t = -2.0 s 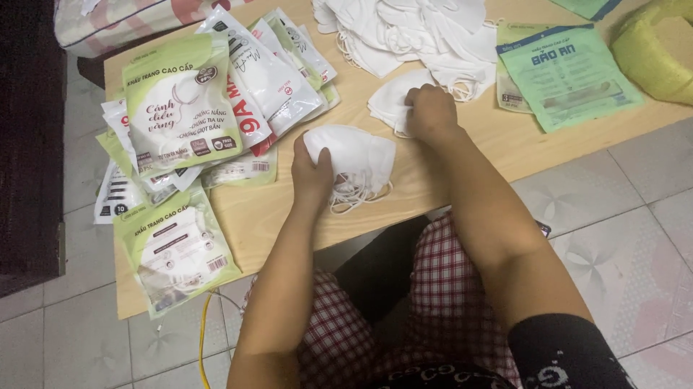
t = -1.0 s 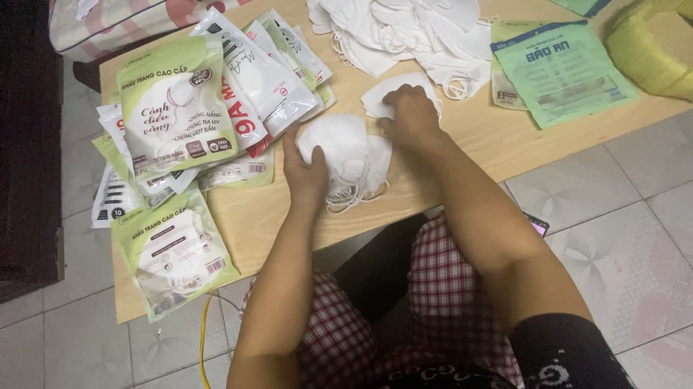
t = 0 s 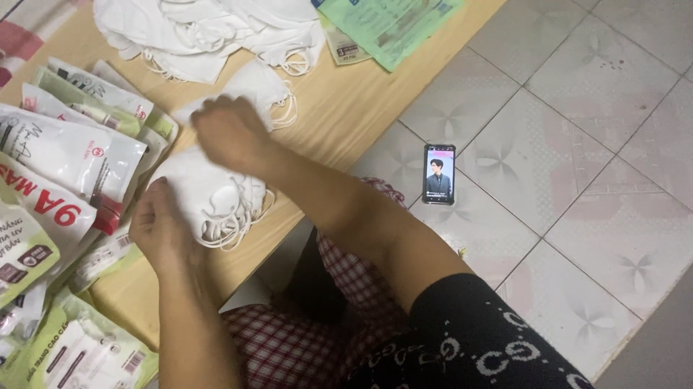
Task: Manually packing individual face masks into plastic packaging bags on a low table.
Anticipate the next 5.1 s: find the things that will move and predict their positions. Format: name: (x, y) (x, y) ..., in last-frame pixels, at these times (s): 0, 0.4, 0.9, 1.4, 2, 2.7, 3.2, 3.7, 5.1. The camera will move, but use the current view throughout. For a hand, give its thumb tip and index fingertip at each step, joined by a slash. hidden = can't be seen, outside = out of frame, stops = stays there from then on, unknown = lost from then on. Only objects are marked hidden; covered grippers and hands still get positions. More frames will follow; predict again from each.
stack of white face masks: (206, 197) (216, 212) (202, 193) (203, 192) (204, 192) (204, 198) (206, 203) (208, 195) (219, 193)
white face mask: (200, 111) (174, 173) (197, 182) (199, 181) (199, 181) (198, 189) hidden hidden hidden
white face mask: hidden (254, 99) (254, 85) (254, 82) (256, 81) (193, 124) (188, 192) (189, 190) hidden
left hand: (158, 187)/(157, 181) (167, 193)/(166, 190) (176, 202)/(140, 178) (176, 197)/(167, 181) (176, 197)/(167, 181) (151, 184)/(162, 183) (153, 198)/(152, 190) (156, 197)/(159, 195) (194, 193)/(156, 176)
right hand: (210, 129)/(206, 131) (163, 196)/(189, 196) (243, 119)/(239, 117) (239, 119)/(236, 118) (243, 115)/(238, 110) (203, 127)/(198, 116) (181, 173)/(185, 156) (267, 123)/(263, 110) (276, 127)/(269, 120)

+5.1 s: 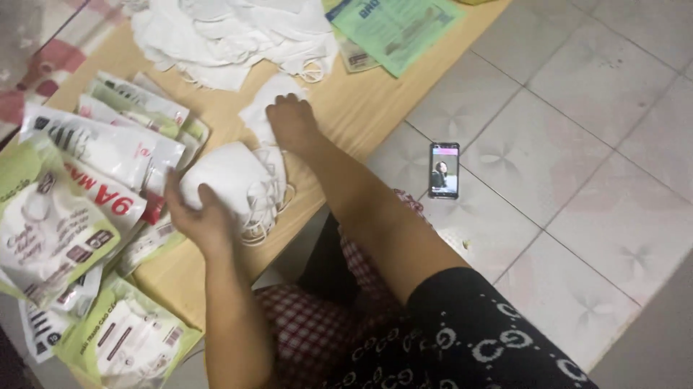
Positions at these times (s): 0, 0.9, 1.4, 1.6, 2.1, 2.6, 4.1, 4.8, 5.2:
stack of white face masks: (230, 186) (201, 210) (161, 240) (173, 241) (251, 211) (251, 222) (251, 221) (249, 220) (244, 222)
small stack of white face masks: (273, 173) (273, 173) (251, 187) (259, 171) (280, 128) (274, 138) (287, 142) stops
white face mask: (263, 112) (198, 204) (157, 239) (168, 240) (250, 208) (249, 218) hidden hidden hidden
white face mask: hidden hidden hidden hidden hidden hidden (290, 133) (243, 212) (242, 218)
white face mask: hidden hidden hidden hidden hidden hidden hidden (277, 135) (290, 139)
left hand: (207, 186)/(172, 170) (182, 212)/(180, 212) (151, 257)/(142, 260) (152, 261)/(153, 259) (229, 217)/(228, 215) (233, 224)/(194, 205) (232, 226)/(231, 215) (223, 221)/(223, 213) (221, 226)/(198, 217)
right hand: (282, 122)/(275, 115) (223, 199)/(223, 195) (238, 230)/(230, 228) (248, 220)/(236, 211) (268, 179)/(261, 156) (270, 164)/(268, 152) (301, 121)/(298, 100) (256, 193)/(250, 178) (301, 129)/(301, 102)

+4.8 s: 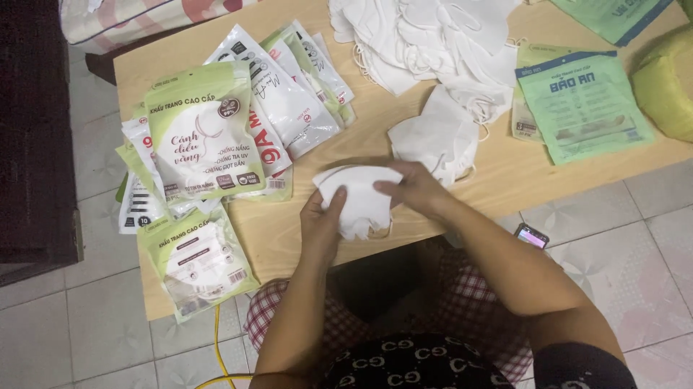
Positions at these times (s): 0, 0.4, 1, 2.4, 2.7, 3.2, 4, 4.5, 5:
stack of white face masks: (360, 202) (356, 202) (356, 201) (353, 195) (339, 203) (347, 196) (344, 214) (345, 207) (353, 199)
white face mask: (429, 143) (422, 145) (420, 142) (358, 190) hidden hidden hidden hidden hidden
white face mask: hidden hidden hidden (407, 142) (348, 190) (344, 193) hidden hidden hidden
white face mask: hidden hidden hidden hidden hidden (417, 140) (345, 206) (348, 201) (351, 194)
left hand: (339, 191)/(336, 182) (337, 196)/(318, 175) (339, 197)/(340, 187) (331, 191)/(327, 178) (301, 183)/(320, 181) (325, 195)/(316, 174) (311, 180)/(327, 178) (326, 185)/(330, 182) (336, 193)/(332, 180)
right hand: (381, 183)/(379, 165) (437, 141)/(450, 117) (441, 132)/(443, 118) (424, 139)/(426, 130) (365, 172)/(367, 165) (414, 136)/(411, 131) (349, 194)/(348, 181) (355, 182)/(365, 170) (387, 148)/(388, 138)

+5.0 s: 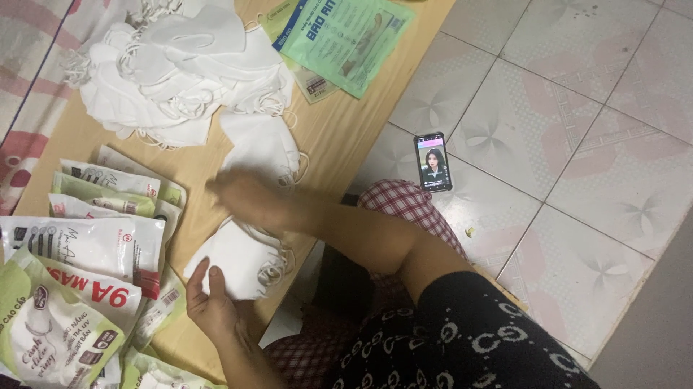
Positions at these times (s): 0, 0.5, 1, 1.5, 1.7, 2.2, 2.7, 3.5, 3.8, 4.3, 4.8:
stack of white face masks: (238, 261) (238, 256) (231, 253) (226, 244) (222, 253) (216, 247) (214, 250) (213, 251) (212, 251) (211, 254) (220, 256)
white face mask: (233, 259) (233, 255) (225, 250) (221, 242) hidden hidden hidden hidden hidden hidden hidden
white face mask: (261, 155) (247, 164) (245, 181) (187, 191) (199, 256) (210, 251) (207, 256) (207, 254) (206, 255) hidden hidden
white face mask: hidden hidden hidden hidden (243, 179) (243, 179) (229, 190) (228, 191) (226, 191) (173, 269) (186, 294)
left hand: (215, 271)/(206, 262) (214, 266)/(210, 257) (204, 251)/(198, 246) (197, 244)/(195, 237) (134, 256)/(166, 234) (185, 243)/(184, 244) (174, 247)/(176, 242) (168, 250)/(172, 245) (170, 253)/(172, 246) (162, 254)/(151, 249) (156, 255)/(171, 241)
right hand: (223, 204)/(220, 195) (254, 157)/(253, 157) (254, 159)/(250, 162) (205, 173)/(190, 159) (197, 225)/(183, 213) (227, 171)/(210, 156) (237, 164)/(229, 159) (236, 166)/(233, 141) (237, 159)/(231, 139) (178, 200)/(176, 192) (193, 224)/(190, 214)

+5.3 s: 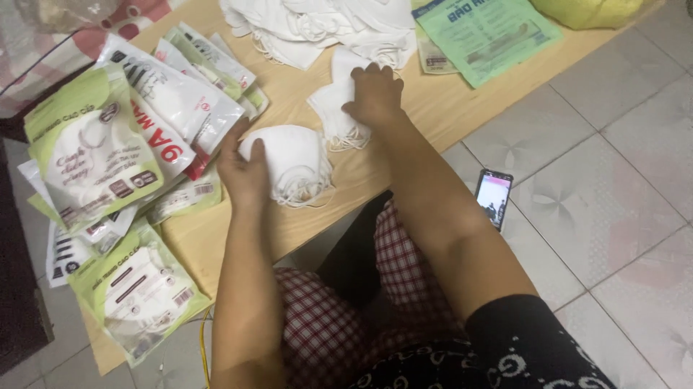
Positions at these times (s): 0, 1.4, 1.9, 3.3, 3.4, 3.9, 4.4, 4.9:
white face mask: (338, 106) (282, 153) (281, 155) (287, 151) (285, 152) (283, 153) hidden hidden
white face mask: hidden (350, 94) (350, 94) (333, 92) (332, 93) (318, 81) (280, 153) (288, 162)
left hand: (258, 146)/(247, 122) (241, 132)/(251, 133) (256, 143)/(256, 141) (261, 147)/(263, 134) (260, 148)/(262, 135) (254, 143)/(253, 135) (254, 140)/(252, 137) (260, 147)/(261, 143)
right hand: (346, 105)/(356, 78) (282, 145)/(276, 135) (280, 137)/(283, 126) (353, 84)/(351, 78) (354, 85)/(352, 80) (335, 73)/(338, 64) (290, 135)/(294, 120) (357, 106)/(363, 87)

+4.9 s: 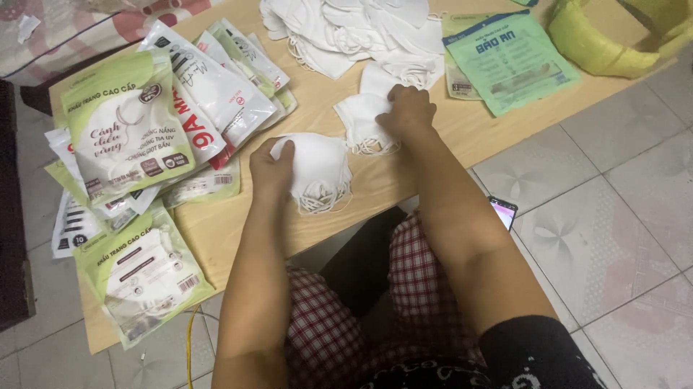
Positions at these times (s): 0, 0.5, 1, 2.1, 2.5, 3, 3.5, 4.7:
white face mask: (364, 115) (348, 108) (312, 158) (314, 151) (314, 153) (312, 151) hidden hidden
white face mask: hidden hidden hidden (361, 101) (362, 100) (352, 90) (306, 150) (311, 154)
left hand: (288, 143)/(289, 140) (288, 143)/(290, 138) (289, 140)/(282, 136) (286, 137)/(291, 131) (286, 139)/(291, 132) (284, 137)/(288, 129) (286, 123)/(288, 122) (287, 140)/(290, 133)
right hand: (383, 117)/(391, 99) (364, 106)/(364, 90) (321, 148)/(324, 126) (384, 107)/(382, 93) (385, 106)/(385, 85) (377, 82)/(374, 69) (312, 126)/(313, 121) (380, 107)/(378, 93)

